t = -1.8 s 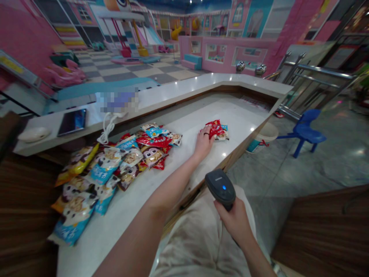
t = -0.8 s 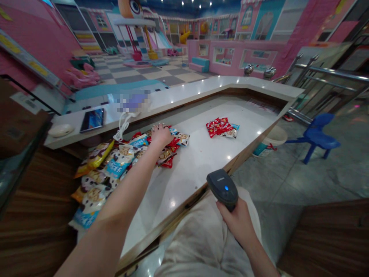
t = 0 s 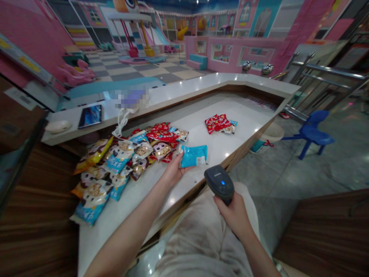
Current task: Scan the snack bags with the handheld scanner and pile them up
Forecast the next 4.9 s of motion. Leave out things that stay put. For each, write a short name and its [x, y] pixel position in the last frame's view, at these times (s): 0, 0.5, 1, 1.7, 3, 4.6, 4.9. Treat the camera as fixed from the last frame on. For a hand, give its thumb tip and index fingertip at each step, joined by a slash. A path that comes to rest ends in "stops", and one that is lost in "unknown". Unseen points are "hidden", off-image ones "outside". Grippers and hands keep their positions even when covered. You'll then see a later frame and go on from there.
dark gray handheld barcode scanner: [219, 183] [212, 181] [211, 181] [226, 181] [222, 184] [222, 182] [227, 181]
blue and white snack bag: [194, 156] [189, 152] [190, 152] [214, 128] [217, 127] stops
red snack bag: [161, 135] [161, 135] [161, 135] [161, 135] [185, 136] [198, 117] [208, 119]
left hand: [183, 150]/[188, 151] [189, 155]/[188, 151] [190, 156]/[189, 152] [214, 135]/[214, 124] [177, 133]/[179, 139] [196, 120]/[198, 116] [222, 129]/[218, 118]
right hand: [215, 195]/[215, 195] [209, 193]/[207, 190] [209, 193]/[208, 191] [223, 192]/[220, 189] [218, 195]/[217, 196] [220, 193]/[218, 193] [224, 192]/[222, 192]

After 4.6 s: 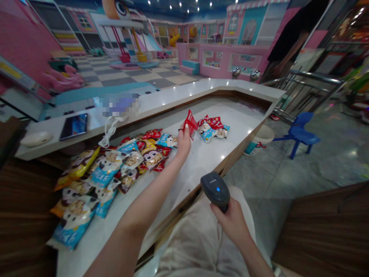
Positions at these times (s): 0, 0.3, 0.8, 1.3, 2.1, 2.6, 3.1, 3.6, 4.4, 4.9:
dark gray handheld barcode scanner: [216, 190] [221, 189] [216, 190] [215, 191] [205, 190] [204, 188] [212, 190] [219, 188] [208, 191] [210, 192]
red snack bag: [190, 125] [200, 125] [191, 126] stops
blue and white snack bag: [167, 141] [167, 141] [166, 140] [179, 137] [183, 163] [184, 162] [185, 144] [205, 132] [202, 134] [202, 134]
yellow and brown snack bag: [153, 158] [153, 158] [153, 158] [153, 158] [153, 158] [153, 158] [153, 158] [153, 158] [150, 161] [160, 151]
left hand: [188, 127]/[190, 123] [214, 134]/[211, 124] [183, 145]/[184, 135] [182, 141]/[183, 138] [180, 161]/[181, 159] [181, 161]/[182, 159] [184, 143]/[184, 141] [212, 142]/[205, 128] [166, 162]/[161, 147] [161, 150]/[162, 144]
right hand: [214, 203]/[212, 202] [218, 201]/[217, 201] [214, 202]/[213, 202] [212, 204]/[212, 205] [203, 203]/[201, 199] [202, 203]/[200, 197] [210, 203]/[208, 203] [216, 199]/[214, 198] [206, 206]/[205, 205] [207, 206]/[206, 205]

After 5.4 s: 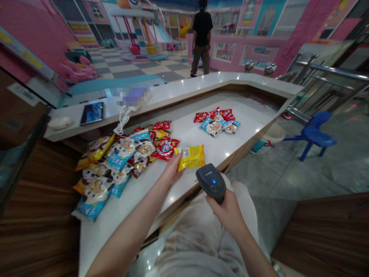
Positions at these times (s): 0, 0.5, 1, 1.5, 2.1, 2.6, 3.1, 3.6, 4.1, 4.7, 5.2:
dark gray handheld barcode scanner: [211, 182] [204, 179] [205, 179] [221, 183] [225, 181] [221, 186] [220, 184] [212, 182] [211, 181] [212, 181] [221, 182]
yellow and brown snack bag: [191, 158] [191, 159] [191, 158] [198, 134] [209, 125] stops
red snack bag: [165, 148] [165, 148] [165, 148] [165, 148] [165, 148] [169, 147] [184, 153] [188, 159] [188, 157] [189, 157] [200, 121]
left hand: [184, 151]/[187, 151] [187, 153]/[192, 150] [185, 152]/[192, 150] [198, 135]/[198, 129] [214, 138]/[210, 124] [176, 151]/[174, 141] [179, 152]/[182, 148] [186, 160]/[186, 152] [184, 157]/[186, 152] [184, 157]/[186, 153] [202, 127]/[201, 117]
right hand: [208, 195]/[207, 194] [202, 192]/[201, 190] [203, 192]/[202, 190] [218, 195]/[217, 197] [220, 192]/[221, 197] [216, 200]/[216, 204] [216, 198]/[215, 199] [208, 195]/[208, 195] [208, 194]/[208, 194] [209, 195]/[209, 196] [217, 193]/[216, 194]

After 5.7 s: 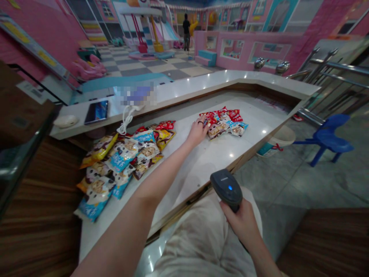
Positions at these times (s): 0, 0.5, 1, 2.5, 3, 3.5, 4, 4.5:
dark gray handheld barcode scanner: [227, 189] [223, 189] [221, 191] [221, 190] [229, 189] [222, 193] [222, 195] [216, 193]
red snack bag: [201, 122] [194, 130] stops
red snack bag: [166, 125] [171, 124] [194, 149] [195, 142] [210, 119] stops
blue and white snack bag: [147, 143] [147, 143] [147, 143] [147, 143] [147, 143] [161, 152] [181, 160] [188, 162]
left hand: [207, 126]/[206, 115] [177, 124]/[172, 123] [183, 146]/[189, 145] [188, 144]/[193, 141] [223, 126]/[218, 115] [183, 160]/[177, 144] [184, 164]/[184, 152] [177, 154]/[186, 152]
right hand: [222, 201]/[221, 201] [218, 202]/[217, 203] [217, 203]/[216, 204] [216, 204]/[216, 203] [225, 201]/[223, 201] [217, 207]/[216, 206] [217, 211]/[215, 208] [212, 210]/[210, 208]

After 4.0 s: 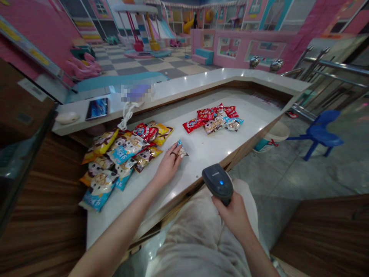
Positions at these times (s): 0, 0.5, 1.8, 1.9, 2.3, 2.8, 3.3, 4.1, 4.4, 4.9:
dark gray handheld barcode scanner: [218, 182] [213, 181] [205, 180] [205, 180] [208, 179] [208, 179] [217, 181] [218, 179] [213, 182] [212, 185]
blue and white snack bag: [179, 150] [186, 153] [189, 156] [189, 156] [188, 155] [188, 155] [190, 142] [202, 126] stops
blue and white snack bag: [126, 148] [126, 148] [126, 148] [126, 148] [126, 148] [126, 148] [126, 148] [126, 148] [126, 148] [138, 143]
left hand: [183, 156]/[183, 145] [176, 148]/[184, 146] [184, 151]/[191, 145] [184, 151]/[191, 145] [183, 151]/[189, 144] [183, 151]/[188, 144] [186, 142]/[188, 137] [210, 139]/[205, 126] [157, 151]/[149, 136] [142, 148]/[140, 140]
right hand: [214, 196]/[212, 194] [209, 195]/[207, 194] [203, 195]/[200, 190] [203, 195]/[200, 191] [205, 193]/[202, 189] [205, 196]/[202, 195] [214, 195]/[213, 196] [215, 191]/[215, 194] [210, 195]/[209, 195] [209, 199]/[207, 197]

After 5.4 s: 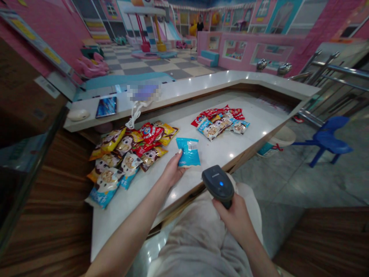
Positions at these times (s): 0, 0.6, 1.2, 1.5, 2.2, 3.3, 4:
dark gray handheld barcode scanner: [218, 185] [215, 181] [216, 180] [216, 180] [217, 181] [211, 181] [220, 179]
blue and white snack bag: [188, 152] [191, 154] [192, 155] [193, 155] [188, 157] [186, 156] [202, 127]
left hand: [183, 150]/[187, 150] [193, 158]/[191, 154] [193, 159]/[191, 154] [194, 161]/[192, 155] [192, 158]/[190, 154] [182, 151]/[187, 153] [204, 136]/[204, 127]
right hand: [215, 198]/[214, 198] [212, 194]/[211, 192] [212, 194]/[210, 193] [212, 194]/[211, 195] [213, 194]/[212, 194] [208, 195]/[205, 192] [217, 191]/[216, 192]

